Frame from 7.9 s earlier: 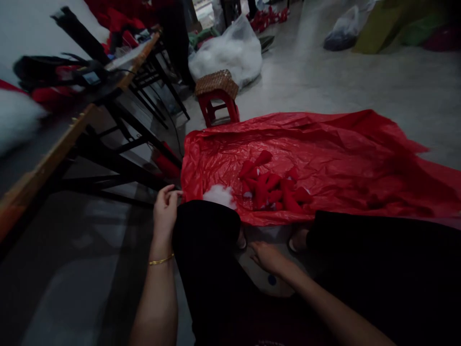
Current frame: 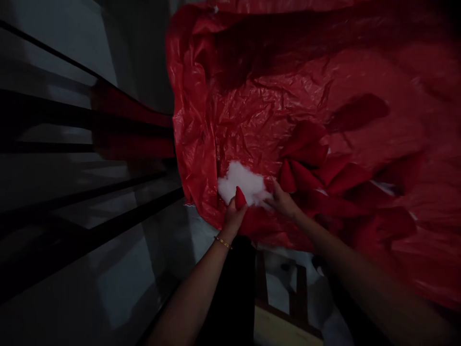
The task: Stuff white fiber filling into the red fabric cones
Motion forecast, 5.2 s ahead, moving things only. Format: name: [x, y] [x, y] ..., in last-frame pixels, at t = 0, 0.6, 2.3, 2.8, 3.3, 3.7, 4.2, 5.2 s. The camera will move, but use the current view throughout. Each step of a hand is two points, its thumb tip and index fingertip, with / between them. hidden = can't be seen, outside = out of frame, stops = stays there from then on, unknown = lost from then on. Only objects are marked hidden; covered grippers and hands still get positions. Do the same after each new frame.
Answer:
red fabric cone: hidden [246, 193] [275, 228] [271, 230] [267, 230] [282, 236] [282, 247] [266, 235]
tuft of white fiber filling: [262, 196] [306, 192] hidden hidden [281, 232] hidden hidden [274, 236]
right hand: [266, 199]/[271, 179] [305, 194]/[300, 194] [277, 242]/[266, 239] [279, 252]/[267, 229] [290, 259]/[273, 248] [281, 254]/[266, 243] [279, 261]/[274, 264] [282, 262]/[267, 243]

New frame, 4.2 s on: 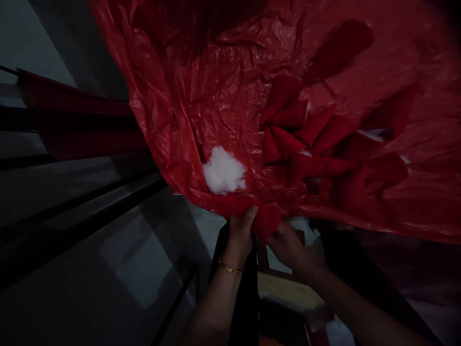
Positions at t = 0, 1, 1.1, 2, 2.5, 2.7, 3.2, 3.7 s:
red fabric cone: [258, 215] [247, 208] [248, 208] [246, 214] [252, 216] [248, 216] [240, 214] [261, 214]
tuft of white fiber filling: hidden [256, 207] [258, 209] [254, 221] [251, 219] [249, 219] [246, 217] hidden
left hand: [254, 205]/[250, 198] [238, 197]/[247, 194] [239, 197]/[246, 195] [235, 200]/[246, 196] [244, 201]/[251, 201] [241, 203]/[252, 202] [233, 203]/[241, 200] [256, 204]/[256, 199]
right hand: [257, 229]/[253, 233] [265, 230]/[249, 215] [263, 229]/[251, 215] [259, 218]/[259, 213] [253, 232]/[244, 221] [256, 231]/[251, 234] [259, 225]/[249, 223] [265, 219]/[258, 220]

